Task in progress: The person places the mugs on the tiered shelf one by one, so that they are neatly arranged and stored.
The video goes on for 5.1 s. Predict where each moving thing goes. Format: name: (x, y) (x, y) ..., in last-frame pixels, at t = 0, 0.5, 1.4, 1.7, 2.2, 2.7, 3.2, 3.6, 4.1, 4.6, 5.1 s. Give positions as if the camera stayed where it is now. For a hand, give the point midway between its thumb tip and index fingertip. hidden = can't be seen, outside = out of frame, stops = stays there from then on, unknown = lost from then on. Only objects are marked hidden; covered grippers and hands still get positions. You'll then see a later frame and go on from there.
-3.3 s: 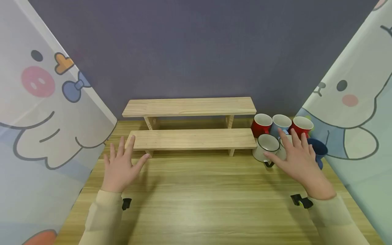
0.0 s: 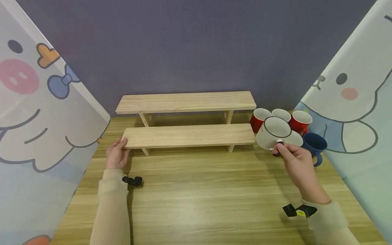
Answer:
white mug with black rim and handle: (273, 133) (262, 115) (241, 88) (236, 87) stops
right hand: (279, 148) (267, 128) (241, 94) (236, 92) (235, 94) (237, 93) (258, 104) (281, 121) (305, 142) (305, 154) (299, 155)

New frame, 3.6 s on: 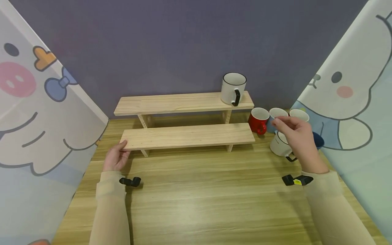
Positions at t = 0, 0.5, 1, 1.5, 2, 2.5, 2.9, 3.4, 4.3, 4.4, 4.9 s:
white mug with black rim and handle: (281, 144) (281, 144) (281, 144) (285, 142) (285, 143) (285, 142) (277, 137) (250, 135) (201, 111) (197, 107) (192, 92)
right hand: (279, 120) (303, 140) (303, 151) (297, 153) (297, 154) (295, 155) (291, 151) (264, 150) (208, 121) (202, 117) (189, 100)

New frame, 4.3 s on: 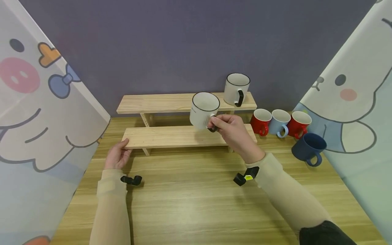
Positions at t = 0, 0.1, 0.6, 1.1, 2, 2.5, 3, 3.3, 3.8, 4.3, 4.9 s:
white mug with black rim and handle: (204, 110) (200, 106) (196, 91) stops
right hand: (211, 121) (205, 116) (193, 99) (189, 94) (187, 95) (189, 96) (201, 99) (214, 104) (239, 114) (271, 122) (313, 131)

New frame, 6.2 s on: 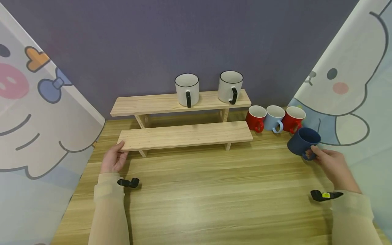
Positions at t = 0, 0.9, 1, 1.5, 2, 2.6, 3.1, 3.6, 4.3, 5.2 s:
dark blue mug: (303, 142) (303, 141) (303, 141) (304, 142) (305, 139) (288, 137) (266, 137) (236, 140) (196, 146) (148, 131)
right hand: (314, 152) (311, 151) (311, 151) (315, 152) (317, 149) (303, 148) (282, 149) (252, 150) (210, 156) (151, 142)

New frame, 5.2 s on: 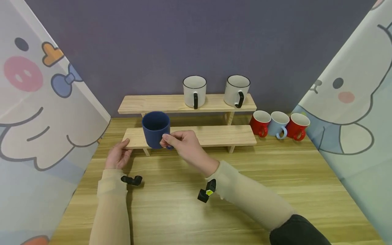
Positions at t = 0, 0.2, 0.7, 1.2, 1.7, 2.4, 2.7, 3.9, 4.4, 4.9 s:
dark blue mug: (156, 129) (152, 118) (150, 95) (149, 89) (149, 90) (149, 92) stops
right hand: (159, 140) (150, 127) (140, 102) (137, 96) (137, 98) (143, 101) (147, 109) (210, 138) (239, 134) (264, 129)

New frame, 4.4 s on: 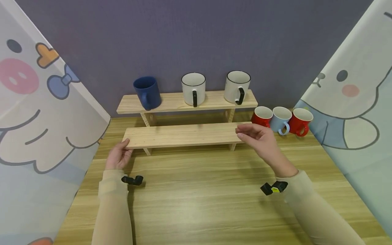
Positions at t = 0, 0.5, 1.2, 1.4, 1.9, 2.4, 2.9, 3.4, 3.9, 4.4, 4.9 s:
red mug with white interior: (262, 117) (262, 117) (262, 117) (262, 117) (262, 119) (262, 119) (261, 118) (262, 113) (268, 111) (271, 113) (262, 121)
right hand: (240, 132) (265, 126) (274, 125) (272, 124) (266, 124) (266, 124) (266, 123) (268, 118) (273, 116) (276, 119) (267, 128)

